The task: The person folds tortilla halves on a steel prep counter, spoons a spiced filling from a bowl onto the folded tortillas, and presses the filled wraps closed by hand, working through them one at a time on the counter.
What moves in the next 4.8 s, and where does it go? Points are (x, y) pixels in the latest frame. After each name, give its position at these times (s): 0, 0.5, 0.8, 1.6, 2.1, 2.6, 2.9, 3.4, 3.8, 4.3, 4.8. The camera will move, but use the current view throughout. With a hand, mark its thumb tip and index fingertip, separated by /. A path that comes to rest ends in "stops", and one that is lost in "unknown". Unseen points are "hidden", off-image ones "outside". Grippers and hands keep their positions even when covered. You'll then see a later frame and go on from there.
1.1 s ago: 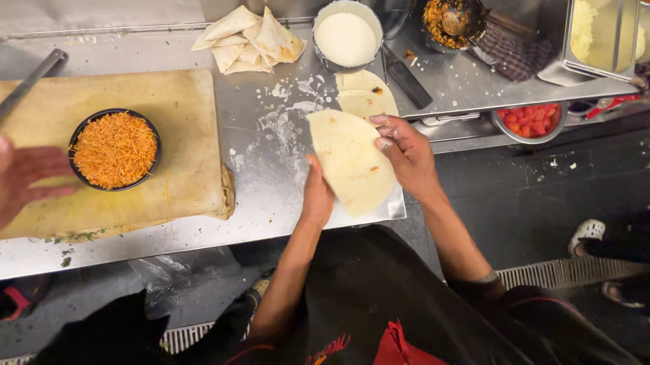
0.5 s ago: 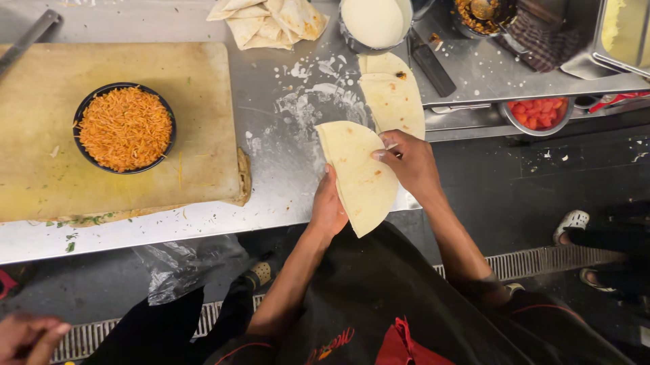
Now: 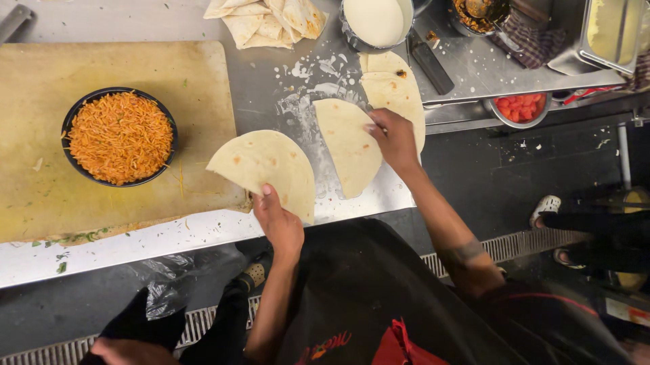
tortilla half: (268, 170) (280, 165) (303, 163) (295, 159) stops
left hand: (269, 185)/(273, 167) (278, 179)/(271, 158) (279, 189)/(269, 163) (306, 197)/(269, 185) (306, 193)/(267, 182) (287, 190)/(265, 186) (286, 192)/(262, 192) (293, 193)/(279, 189) stops
right hand: (367, 126)/(371, 115) (367, 137)/(368, 114) (343, 164)/(337, 151) (319, 132)/(311, 120) (380, 23)/(377, 3) outside outside (331, 83)/(324, 87) (339, 96)/(335, 98) (379, 153)/(372, 150) (336, 137)/(328, 134)

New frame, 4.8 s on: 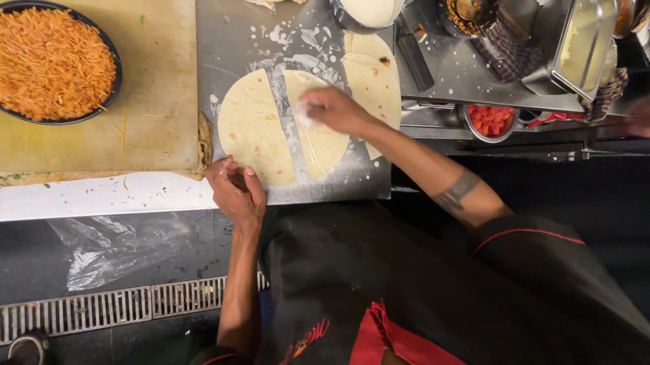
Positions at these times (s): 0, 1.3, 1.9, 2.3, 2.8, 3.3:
right hand: (303, 113)/(295, 109) (285, 75)/(274, 72) (337, 89)/(328, 81) (349, 114)/(340, 102) (344, 171)/(339, 151) (356, 126)/(348, 107)

